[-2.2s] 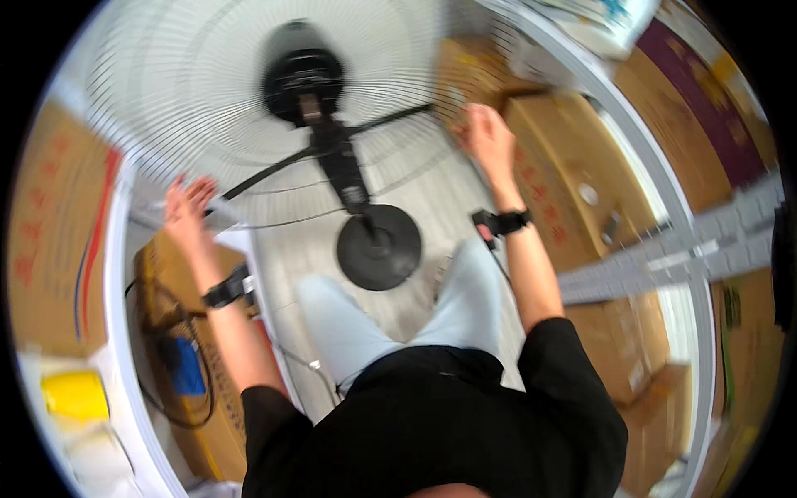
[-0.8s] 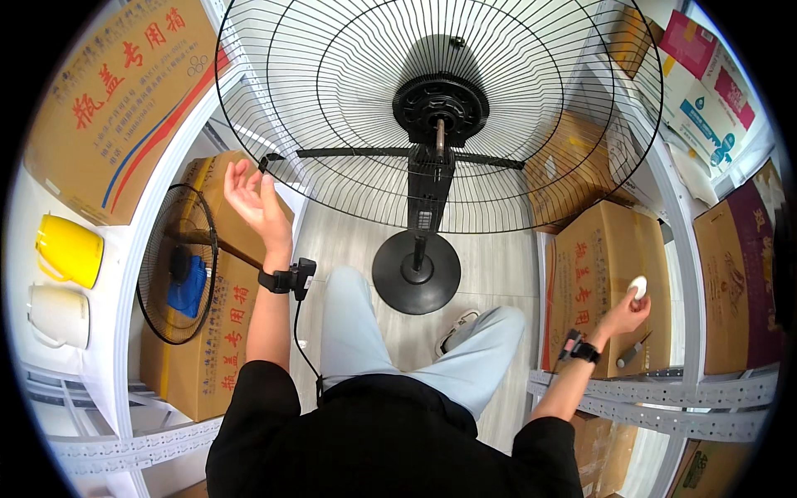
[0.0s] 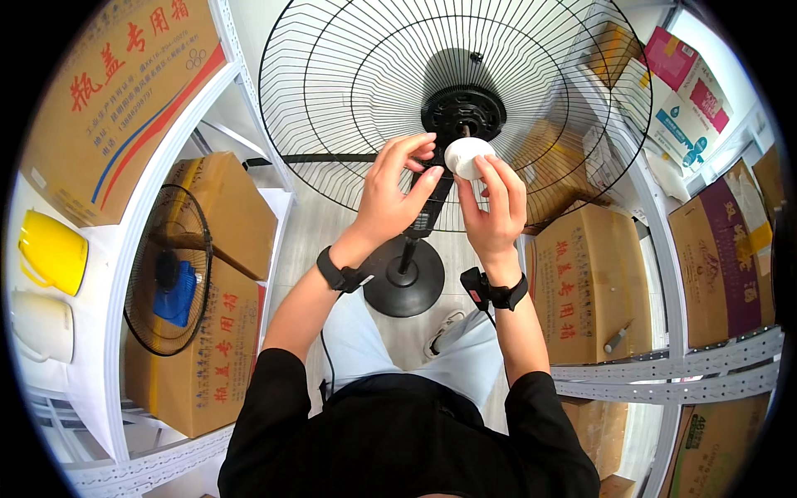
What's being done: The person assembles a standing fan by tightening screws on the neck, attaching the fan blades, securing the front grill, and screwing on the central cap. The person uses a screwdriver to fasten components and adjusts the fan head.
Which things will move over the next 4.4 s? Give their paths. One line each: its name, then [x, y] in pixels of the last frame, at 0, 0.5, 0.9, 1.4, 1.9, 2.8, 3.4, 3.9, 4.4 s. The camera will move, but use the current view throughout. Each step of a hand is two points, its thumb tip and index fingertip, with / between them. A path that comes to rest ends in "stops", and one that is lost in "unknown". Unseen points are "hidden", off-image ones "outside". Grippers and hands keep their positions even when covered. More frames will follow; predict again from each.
white plastic fan cap: [468, 157] [478, 162] [493, 164] [502, 169] stops
left hand: [436, 173]/[434, 139] [457, 176]/[450, 141] [463, 179]/[453, 140] [456, 182]/[449, 142] [454, 183]/[446, 140] [451, 185]/[438, 139] [445, 185]/[440, 163] [448, 185]/[439, 164] [459, 187]/[444, 163]
right hand: [461, 179]/[477, 159] [470, 182]/[481, 156] [469, 180]/[484, 155] [462, 180]/[475, 154] [463, 178]/[486, 150] [466, 178]/[485, 148] [460, 178]/[485, 149] [462, 180]/[496, 150] [464, 183]/[508, 152]

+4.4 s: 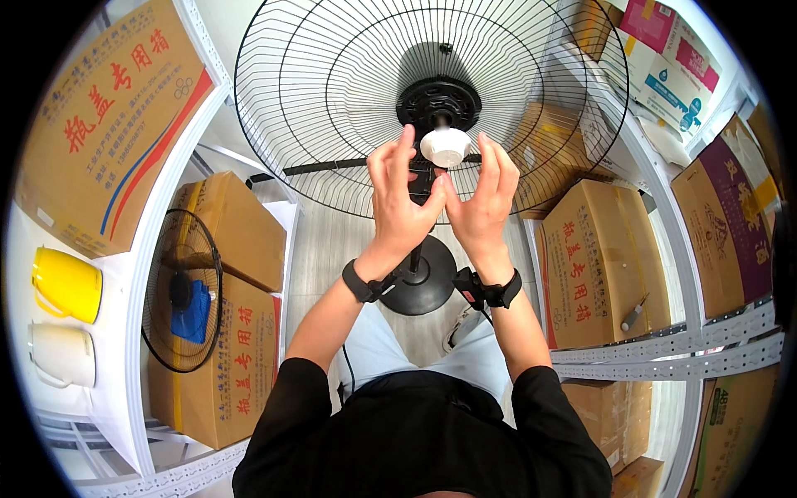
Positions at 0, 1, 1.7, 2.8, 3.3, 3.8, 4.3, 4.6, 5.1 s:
left hand: [441, 178]/[421, 156] [439, 179]/[421, 154] [439, 185]/[424, 157] [438, 184]/[427, 149] [429, 182]/[420, 160] [421, 174]/[424, 124] [414, 183]/[402, 136] [427, 211]/[431, 165] [420, 205]/[427, 163]
right hand: [445, 173]/[481, 136] [445, 173]/[479, 135] [447, 173]/[481, 135] [448, 174]/[478, 135] [439, 172]/[475, 149] [443, 162]/[447, 137] [439, 177]/[478, 134] [447, 166]/[486, 119] [440, 163]/[483, 115]

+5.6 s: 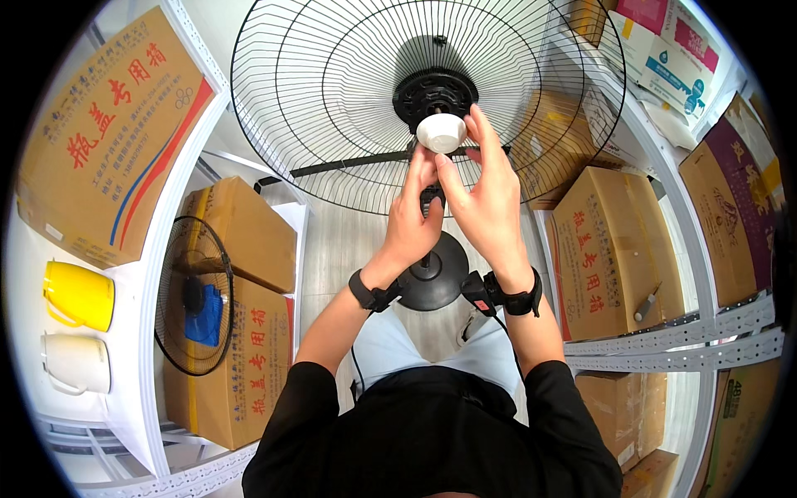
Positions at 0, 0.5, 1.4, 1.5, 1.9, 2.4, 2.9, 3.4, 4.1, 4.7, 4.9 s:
left hand: [437, 193]/[427, 144] [431, 192]/[420, 134] [435, 169]/[409, 114] [448, 176]/[419, 125] [439, 174]/[409, 119] [448, 179]/[403, 127] [454, 187]/[405, 136] [451, 191]/[412, 146] [462, 182]/[406, 124] [459, 180]/[409, 122] [456, 200]/[419, 145]
right hand: [442, 158]/[479, 109] [446, 162]/[478, 113] [440, 174]/[475, 130] [436, 170]/[470, 123] [445, 174]/[477, 130] [445, 174]/[481, 126] [441, 164]/[477, 118] [444, 162]/[475, 112] [440, 173]/[473, 129] [438, 172]/[472, 124] [436, 157]/[465, 105]

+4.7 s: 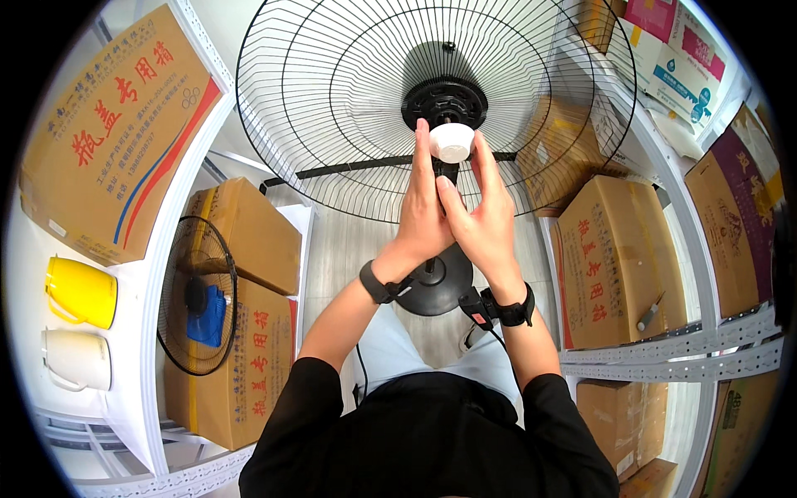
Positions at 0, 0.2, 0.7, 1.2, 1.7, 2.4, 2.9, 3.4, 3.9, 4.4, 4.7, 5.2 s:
white plastic fan cap: [451, 142] [445, 144] [442, 145] [441, 144] [455, 150] [474, 151] [476, 148] [485, 148] [467, 146] [475, 144] [468, 143] [461, 141]
left hand: [464, 188]/[415, 130] [461, 208]/[425, 153] [460, 218]/[436, 158] [422, 192]/[403, 140] [277, 185]/[231, 181] [295, 185]/[298, 173] [300, 201]/[298, 187] [300, 193]/[298, 181] [299, 192]/[297, 180] [298, 177]/[297, 166] [299, 171]/[299, 160] [295, 170]/[295, 159]
right hand: [444, 181]/[478, 133] [442, 166]/[473, 114] [434, 157]/[467, 117] [440, 164]/[458, 115] [448, 171]/[477, 126] [459, 170]/[493, 128] [463, 161]/[497, 124] [456, 162]/[502, 131] [453, 160]/[493, 114] [451, 163]/[501, 135] [447, 158]/[492, 127] [447, 161]/[477, 121]

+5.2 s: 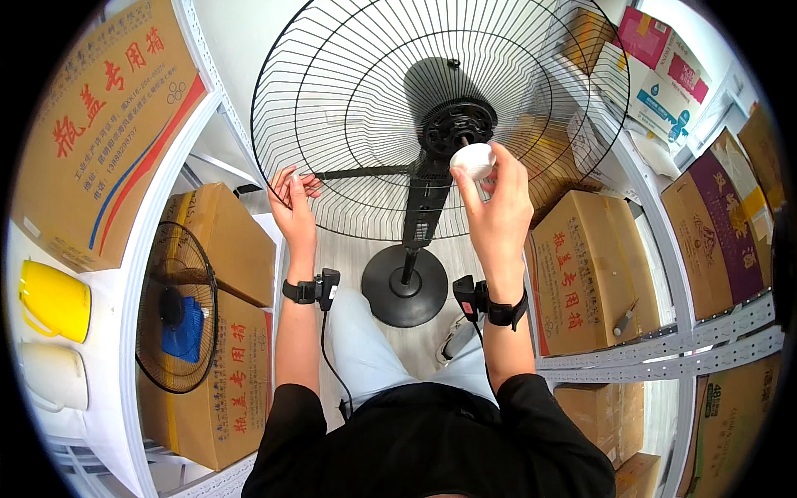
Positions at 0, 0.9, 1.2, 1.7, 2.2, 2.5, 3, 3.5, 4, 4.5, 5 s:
black wire front fan grill: [173, 306] [173, 306] [172, 308] [175, 301] [172, 309] [176, 303] [188, 322] [245, 368] [328, 414] [417, 374] [477, 315]
left hand: [293, 178]/[292, 166] [231, 302]/[207, 289] [228, 336]/[214, 329] [187, 382]/[196, 387] [199, 375]/[204, 373] [203, 374]/[203, 372] [212, 412]/[210, 410] [246, 478]/[236, 467] outside/[241, 480] [254, 391]/[255, 391] [296, 266]/[317, 285]
right hand: [456, 179]/[488, 143] [484, 196]/[492, 178] [422, 235]/[412, 227] [392, 267]/[383, 263] [366, 282]/[357, 280] [360, 281]/[353, 278] [330, 288]/[318, 280] [347, 294]/[333, 245] [456, 329]/[414, 254] [550, 322]/[536, 294] [612, 287]/[588, 275]

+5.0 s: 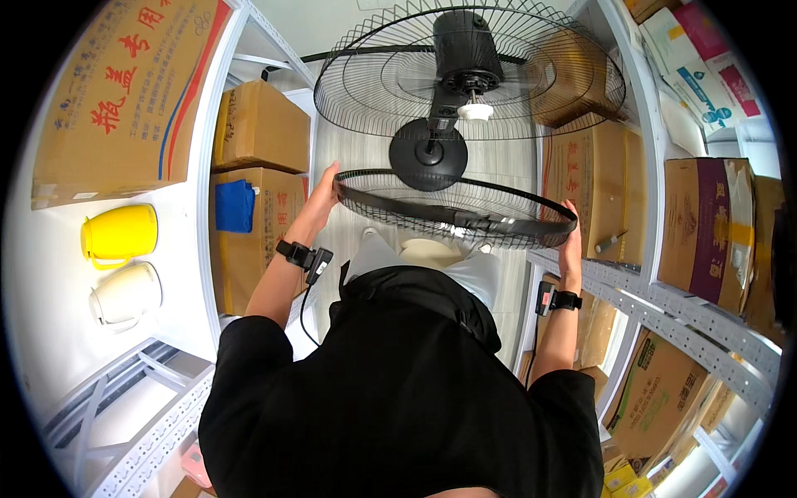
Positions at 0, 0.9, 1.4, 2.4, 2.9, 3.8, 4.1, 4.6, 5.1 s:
black wire front fan grill: [455, 214] [460, 132] [463, 107] stops
black standing fan: [470, 72] [470, 72] [459, 63] [460, 59] stops
left hand: [332, 164]/[348, 174] [279, 146]/[292, 126] [286, 129]/[297, 114] [283, 117]/[298, 102] [289, 118]/[302, 103] [290, 111]/[304, 97] [291, 116]/[304, 101] [295, 109]/[311, 92] [291, 114]/[304, 99]
right hand: [575, 221]/[564, 201] [606, 161]/[585, 153] [608, 138]/[587, 130] [610, 136]/[589, 130] [610, 132]/[593, 129] [608, 134]/[585, 130] [610, 130]/[594, 127] [609, 133]/[594, 127] [608, 141]/[594, 131]

